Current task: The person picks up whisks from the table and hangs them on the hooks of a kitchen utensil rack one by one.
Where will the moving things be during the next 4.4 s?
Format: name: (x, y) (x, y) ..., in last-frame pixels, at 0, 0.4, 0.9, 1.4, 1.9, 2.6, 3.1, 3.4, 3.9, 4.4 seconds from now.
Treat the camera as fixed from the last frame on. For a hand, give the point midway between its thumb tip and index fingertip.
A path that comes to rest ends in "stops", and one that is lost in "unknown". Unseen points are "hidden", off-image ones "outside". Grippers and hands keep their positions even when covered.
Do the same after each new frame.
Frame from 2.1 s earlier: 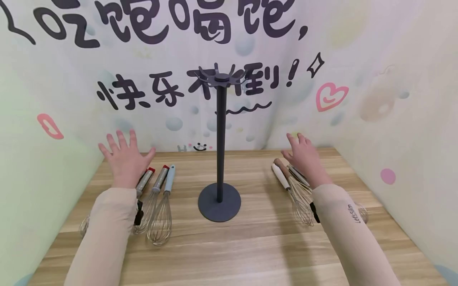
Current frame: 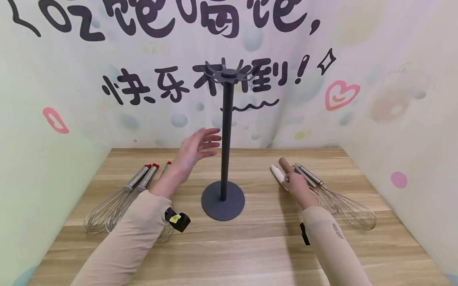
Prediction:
white-handled whisk: (283, 180) (283, 181) (289, 184) (291, 170) (294, 154) (287, 140) (286, 131) (281, 128) (279, 125) (276, 128)
left hand: (213, 129) (215, 129) (216, 129) (218, 126) (228, 134) stops
right hand: (284, 182) (282, 181) (284, 178) (286, 159) (290, 142) (283, 127) (280, 118) (275, 116) (274, 116) (270, 117)

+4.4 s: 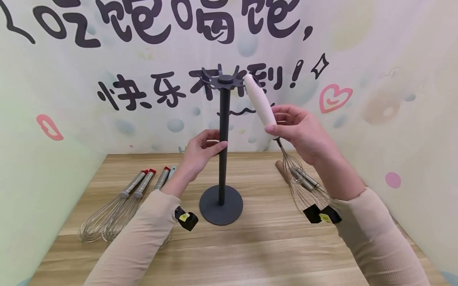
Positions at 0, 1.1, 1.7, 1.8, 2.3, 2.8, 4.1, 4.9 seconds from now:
white-handled whisk: (273, 133) (253, 137) (252, 136) (250, 135) stops
left hand: (224, 139) (223, 138) (217, 121) (217, 121) (221, 124) (223, 128) (221, 127) (226, 131)
right hand: (266, 121) (248, 131) (251, 130) (252, 129) (266, 131) (283, 147) (294, 177) (290, 182)

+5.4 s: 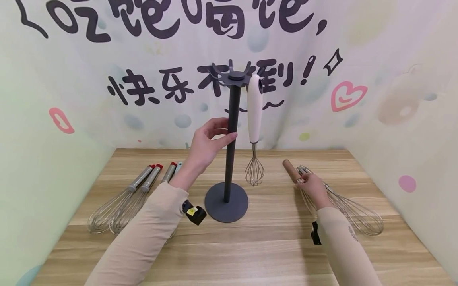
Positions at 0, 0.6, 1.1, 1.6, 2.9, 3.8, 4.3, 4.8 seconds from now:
brown-handled whisk: (300, 184) (302, 181) (301, 172) (296, 159) (292, 146) (297, 138) (299, 134) (302, 132)
right hand: (299, 182) (299, 180) (297, 166) (293, 151) (287, 137) (287, 131) (289, 126) (290, 122)

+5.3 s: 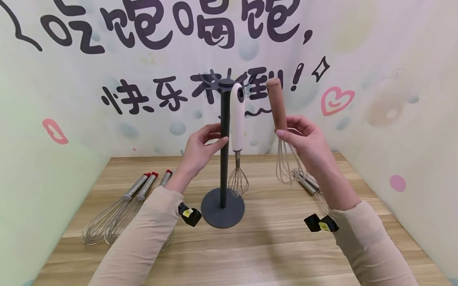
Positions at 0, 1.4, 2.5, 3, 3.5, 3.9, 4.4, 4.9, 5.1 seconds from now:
brown-handled whisk: (282, 133) (267, 126) (258, 127) stops
right hand: (277, 126) (262, 120) (255, 121) (262, 117) (282, 123) (298, 145) (305, 167) (310, 183) (311, 186)

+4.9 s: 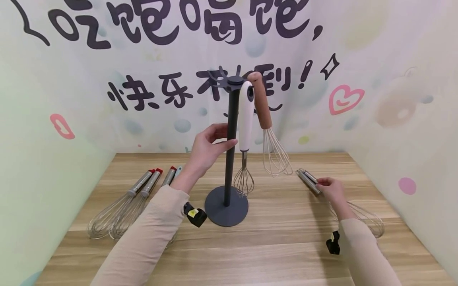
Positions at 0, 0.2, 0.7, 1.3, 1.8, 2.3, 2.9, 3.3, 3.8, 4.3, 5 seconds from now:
small stainless steel whisk: (318, 191) (317, 192) (319, 192) (316, 192) (316, 193) (322, 190) (313, 178) (312, 171) (318, 163) (331, 154) (329, 147)
right hand: (316, 183) (317, 186) (316, 188) (312, 190) (312, 190) (315, 183) (303, 170) (297, 159) (301, 149) (299, 142) (297, 137)

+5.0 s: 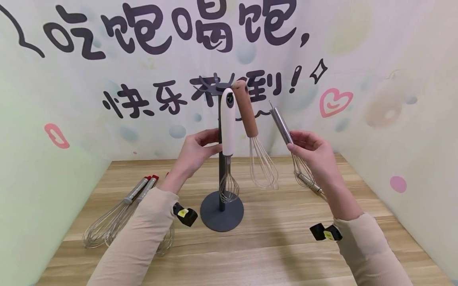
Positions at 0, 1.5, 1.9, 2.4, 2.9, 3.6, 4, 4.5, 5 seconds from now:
small stainless steel whisk: (291, 145) (284, 138) (283, 137) (279, 134) (277, 131) (267, 135) (257, 140) (251, 141) (248, 141)
left hand: (223, 138) (207, 91) (205, 90) (202, 87) (201, 86) (200, 86) (199, 85) (199, 83) (192, 84)
right hand: (287, 140) (279, 132) (279, 130) (276, 129) (273, 125) (261, 129) (253, 134) (247, 138) (246, 139)

